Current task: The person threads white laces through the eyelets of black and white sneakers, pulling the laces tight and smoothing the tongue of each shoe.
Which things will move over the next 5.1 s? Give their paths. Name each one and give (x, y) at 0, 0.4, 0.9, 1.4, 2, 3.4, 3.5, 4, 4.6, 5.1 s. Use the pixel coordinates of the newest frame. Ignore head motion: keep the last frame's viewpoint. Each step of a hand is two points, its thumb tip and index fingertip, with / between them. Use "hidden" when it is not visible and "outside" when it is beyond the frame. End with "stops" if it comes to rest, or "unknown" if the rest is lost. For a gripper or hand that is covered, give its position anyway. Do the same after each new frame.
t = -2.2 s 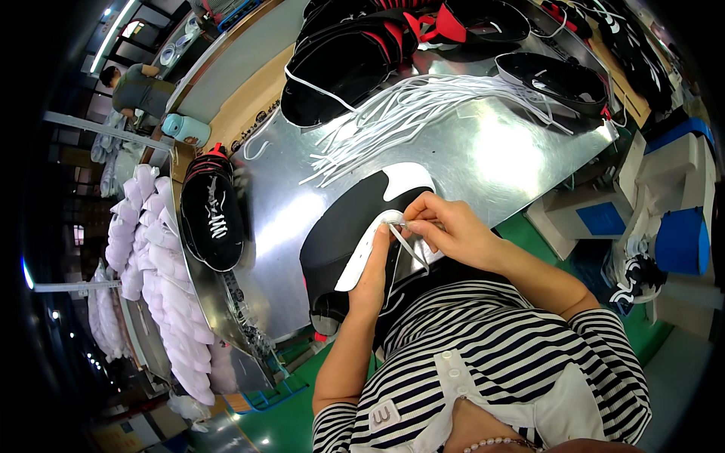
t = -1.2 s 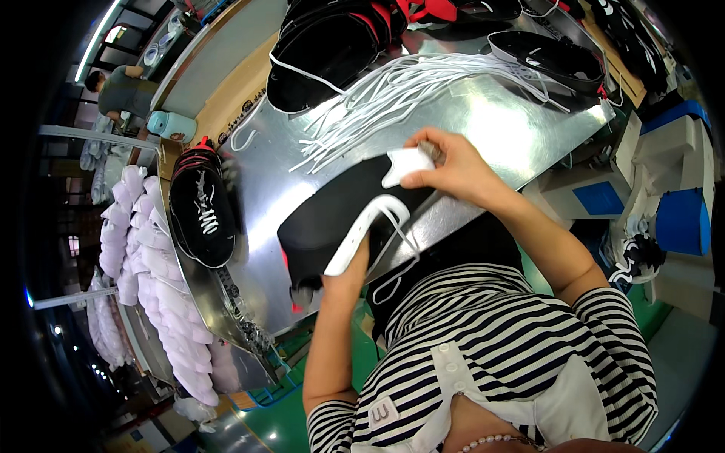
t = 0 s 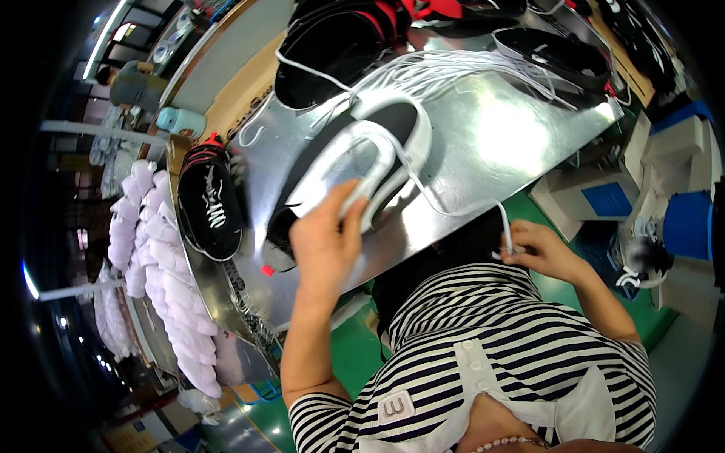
black and white sneaker upper with red heel: (351, 170) (377, 188) (382, 188) (390, 185) (393, 188) (391, 193) (390, 192) (406, 182) (406, 160) (407, 160)
white shoelace: (447, 210) (407, 182) (403, 168) (408, 164) (455, 218) (430, 218) (429, 218) (389, 200) (383, 162) (399, 167)
small lacing awl: (423, 175) (420, 167) hidden hidden hidden (477, 157) (480, 159) (489, 155) (486, 136) (456, 139)
left hand: (360, 200)/(353, 184) (389, 207)/(383, 196) (402, 186)/(391, 192) (405, 193)/(397, 189) (415, 229)/(421, 214) (403, 211)/(401, 206) (401, 207)/(400, 200) (294, 193)/(289, 196) (311, 171)/(308, 174) (365, 178)/(361, 183)
right hand: (506, 263)/(505, 253) (410, 177)/(409, 170) (423, 186)/(427, 176) (427, 197)/(431, 188) (462, 131)/(459, 134) (452, 174)/(457, 152) (453, 175)/(458, 154) (464, 165)/(468, 152) (468, 145)/(479, 131) (445, 152)/(448, 141)

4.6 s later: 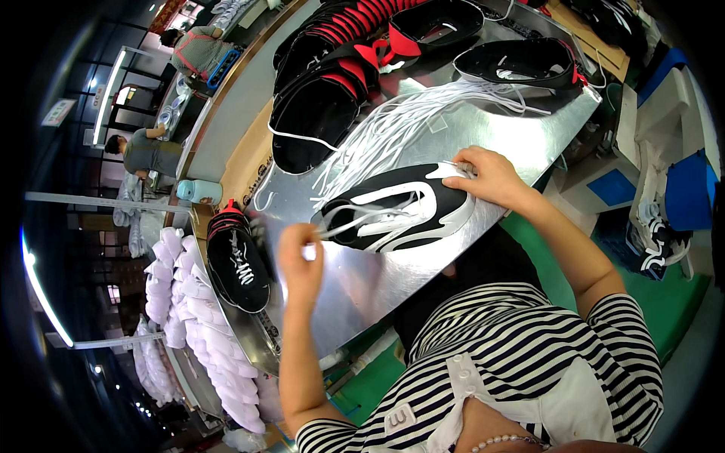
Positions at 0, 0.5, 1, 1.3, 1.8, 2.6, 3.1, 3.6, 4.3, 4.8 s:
black and white sneaker upper with red heel: (397, 207) (396, 208) (399, 214) (401, 233) (418, 226) (408, 229) (405, 230) (405, 232) (409, 238) (408, 239)
white shoelace: (374, 215) (390, 216) (370, 226) (319, 249) (456, 220) (427, 241) (433, 246) (444, 240) (448, 236) (388, 233)
small lacing awl: (464, 168) (436, 179) (456, 170) (440, 181) (487, 157) (433, 203) (435, 210) hidden hidden hidden
left hand: (315, 234)/(312, 237) (362, 231)/(359, 236) (280, 253)/(278, 260) (192, 288)/(191, 279) (417, 231)/(409, 226) (407, 216)/(421, 228) (416, 220)/(418, 226) (414, 223)/(416, 230) (426, 230)/(426, 225) (247, 304)/(243, 274)
right hand: (449, 181)/(458, 164) (428, 194)/(430, 182) (443, 179)/(442, 173) (434, 188)/(437, 182) (471, 164)/(461, 166) (423, 216)/(425, 198) (429, 225)/(429, 202) (441, 220)/(445, 211) (427, 191)/(424, 185) (418, 194)/(422, 180)

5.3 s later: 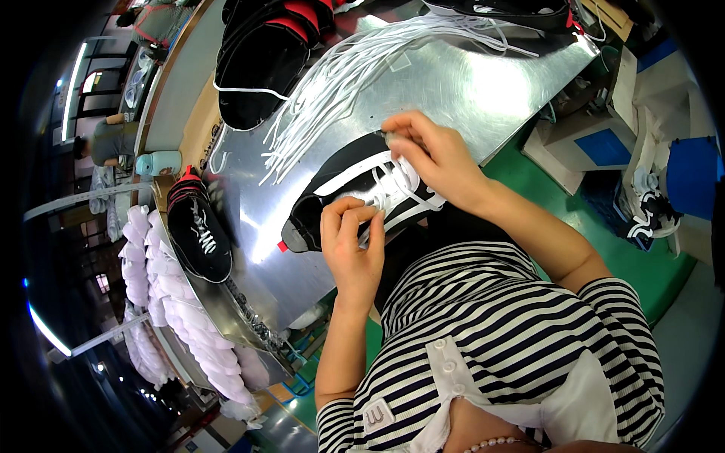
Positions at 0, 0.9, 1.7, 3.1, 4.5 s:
black and white sneaker upper with red heel: (362, 190) (375, 180) (380, 182) (369, 200) (380, 189)
white shoelace: (393, 190) (399, 180) (403, 183) (402, 196) (370, 211)
small lacing awl: (393, 139) hidden (410, 207) (397, 135) hidden
left hand: (381, 217)/(373, 214) (388, 204)/(373, 199) (394, 207)/(378, 207) (400, 231)/(383, 222) (370, 203)/(358, 185)
right hand: (393, 145)/(389, 128) (423, 186)/(421, 178) (422, 211)/(427, 207) (380, 177)/(370, 166) (389, 201)/(387, 182)

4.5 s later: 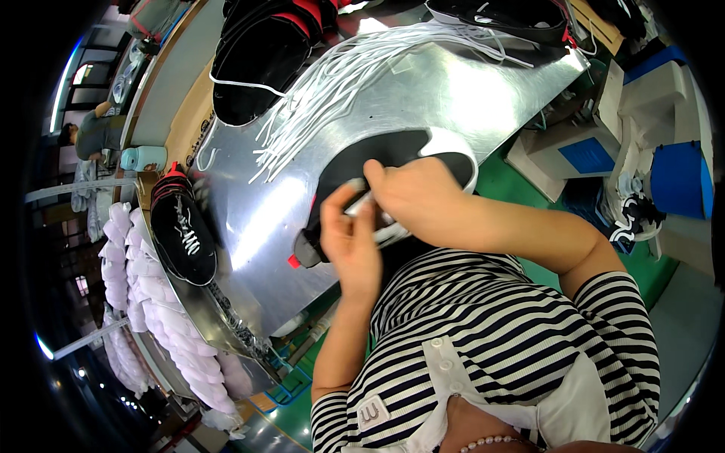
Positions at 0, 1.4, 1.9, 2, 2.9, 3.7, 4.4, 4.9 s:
black and white sneaker upper with red heel: (379, 187) (374, 174) (358, 157) (354, 155) (355, 173) (366, 169) (352, 176) (360, 186)
white shoelace: (368, 210) (401, 177) (392, 156) (389, 154) (380, 161) (385, 152) (400, 196) (396, 209)
small lacing awl: hidden (419, 197) (434, 175) (430, 177) (407, 131) (404, 184) (388, 179) (375, 175)
left hand: (370, 201)/(357, 183) (393, 200)/(382, 178) (391, 191)/(388, 182) (388, 191)/(384, 181) (385, 186)/(369, 181) (385, 188)/(370, 186) (383, 209)/(378, 205) (391, 213)/(385, 208)
right hand: (387, 200)/(387, 180) (431, 202)/(426, 189) (407, 193)/(412, 190) (406, 198)/(409, 196) (384, 138)/(385, 130) (411, 189)/(417, 185) (423, 181)/(406, 163) (381, 189)/(375, 176)

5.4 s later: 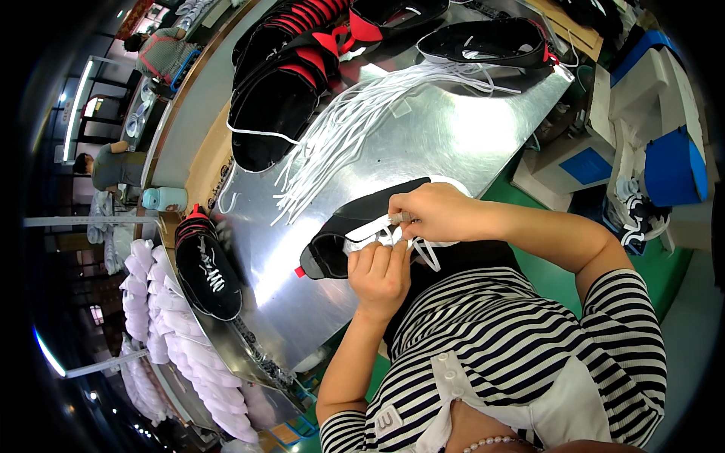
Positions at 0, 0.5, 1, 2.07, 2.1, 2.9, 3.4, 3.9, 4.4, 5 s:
black and white sneaker upper with red heel: (376, 224) (389, 226) (385, 230) (391, 225) (393, 224) (395, 213) (386, 201) (386, 215) (381, 216) (388, 209)
white shoelace: (410, 242) (417, 221) (413, 232) (412, 226) (413, 226) (399, 223) (391, 209) (401, 222) (391, 213) (393, 204)
small lacing awl: (399, 219) (427, 171) (404, 199) (413, 192) (412, 188) (413, 246) (412, 283) (429, 232) (416, 208) hidden
left hand: (407, 247)/(403, 244) (406, 246)/(397, 228) (395, 222)/(368, 207) (382, 229)/(361, 205) (383, 228)/(361, 204) (381, 217)/(370, 200) (368, 199)/(359, 188) (390, 249)/(378, 239) (396, 240)/(381, 235) (402, 241)/(395, 229)
right hand: (405, 233)/(399, 218) (405, 186)/(399, 178) (397, 215)/(397, 210) (418, 199)/(416, 185) (416, 201)/(414, 188) (411, 241)/(403, 239) (411, 277)/(401, 273) (412, 245)/(413, 240) (400, 220)/(402, 210) (402, 232)/(410, 225)

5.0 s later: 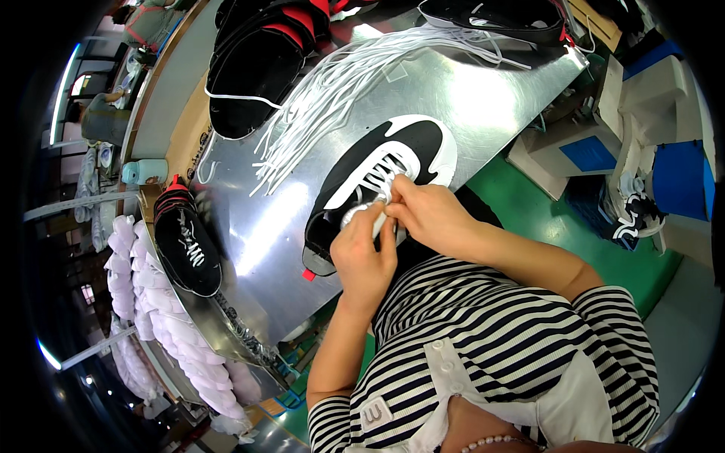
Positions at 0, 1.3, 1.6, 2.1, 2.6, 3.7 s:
black and white sneaker upper with red heel: (376, 187) (311, 253) (190, 274) (190, 250) (193, 257) (193, 257)
white shoelace: (382, 181) (335, 220) (248, 249) (200, 267) (194, 262) (194, 262)
small lacing awl: hidden (367, 167) (435, 36) outside hidden hidden
black and white sneaker upper with red heel: hidden outside outside outside hidden (313, 158)
left hand: (390, 220)/(383, 206) (287, 299)/(281, 267) (209, 287)/(189, 286) (213, 225)/(192, 231) (243, 169)/(224, 155) (335, 219)/(291, 197)
right hand: (390, 209)/(400, 202) (372, 173)/(363, 170) (416, 41)/(420, 33) outside unknown

